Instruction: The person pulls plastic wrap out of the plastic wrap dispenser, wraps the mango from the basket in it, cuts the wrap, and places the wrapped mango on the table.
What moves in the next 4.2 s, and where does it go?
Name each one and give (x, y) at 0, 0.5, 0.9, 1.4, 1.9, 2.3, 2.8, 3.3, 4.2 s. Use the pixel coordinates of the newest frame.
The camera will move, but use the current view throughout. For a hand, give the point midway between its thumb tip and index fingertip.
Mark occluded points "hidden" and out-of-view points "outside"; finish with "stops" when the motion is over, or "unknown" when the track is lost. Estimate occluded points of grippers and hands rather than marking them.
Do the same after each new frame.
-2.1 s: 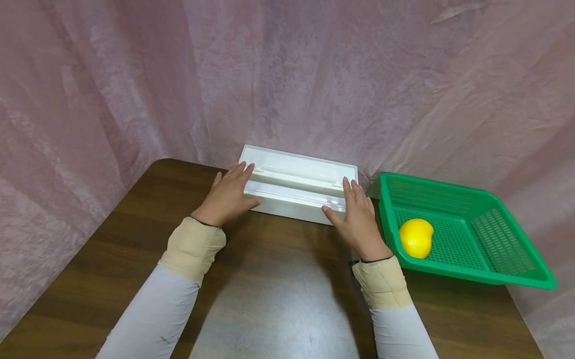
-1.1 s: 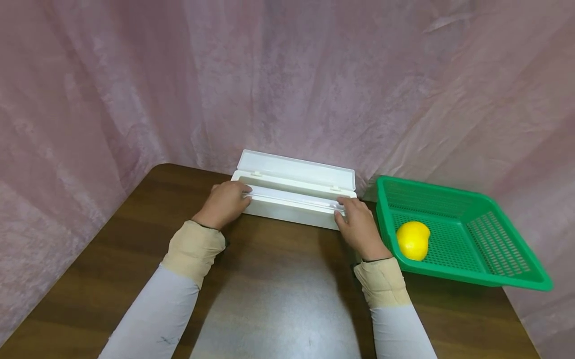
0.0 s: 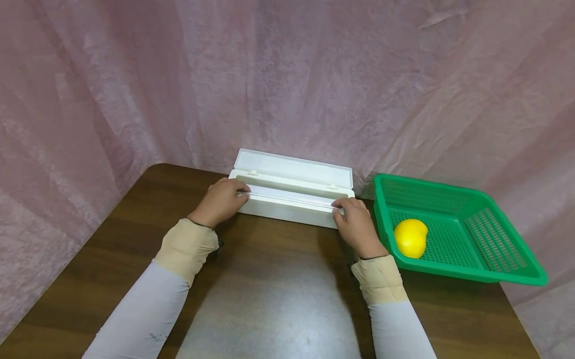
left hand: (248, 193) (247, 191) (248, 189) (246, 187) (247, 186) (245, 189) (244, 189) (244, 186) (244, 181)

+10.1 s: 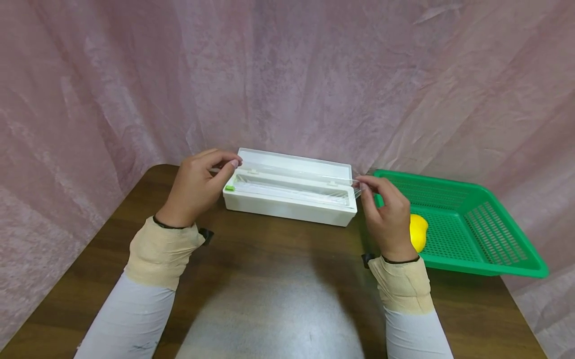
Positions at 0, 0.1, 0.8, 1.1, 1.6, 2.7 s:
clear plastic wrap sheet: (295, 182) (295, 182) (295, 181) (295, 181) (294, 184) (292, 213)
left hand: (236, 162) (236, 162) (236, 161) (236, 162) (232, 169) (224, 221)
right hand: (356, 182) (357, 182) (364, 180) (366, 180) (363, 186) (355, 238)

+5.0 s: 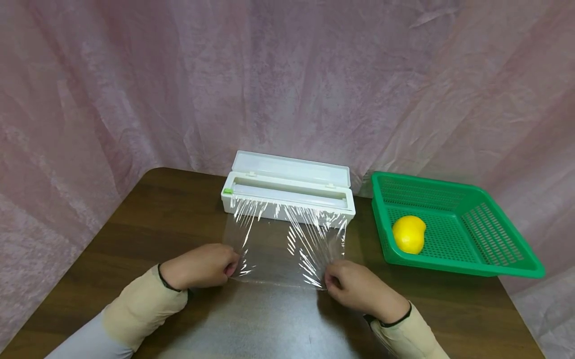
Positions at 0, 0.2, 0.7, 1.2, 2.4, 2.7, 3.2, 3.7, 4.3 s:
left hand: (220, 272) (221, 272) (221, 273) (224, 272) (223, 274) (225, 269) (234, 258) (240, 245) (252, 228)
right hand: (327, 284) (326, 284) (325, 285) (327, 285) (335, 284) (333, 279) (328, 271) (328, 260) (348, 240)

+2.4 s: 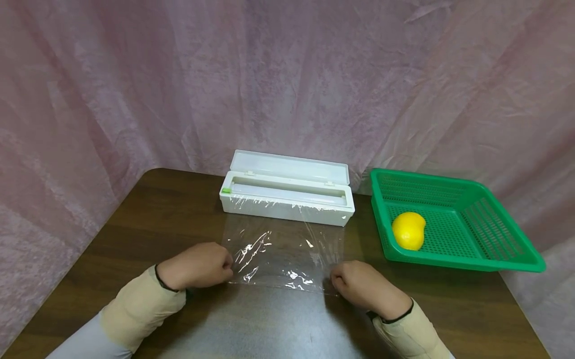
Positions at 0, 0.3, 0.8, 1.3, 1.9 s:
left hand: (223, 273) (225, 268) (233, 257) (240, 245) (251, 227)
right hand: (335, 282) (333, 277) (328, 269) (328, 258) (347, 237)

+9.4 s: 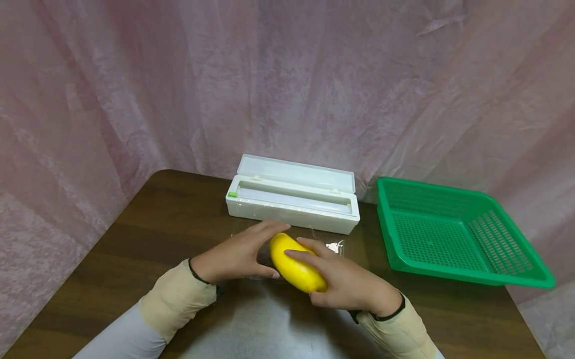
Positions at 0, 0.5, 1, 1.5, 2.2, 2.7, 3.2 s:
yellow mango: (297, 263) (294, 267) (292, 241) stops
left hand: (282, 250) (282, 262) (278, 240) (274, 238) (273, 241) (272, 237) (255, 247)
right hand: (296, 271) (293, 273) (301, 242) (304, 242) (303, 245) (309, 239) (326, 250)

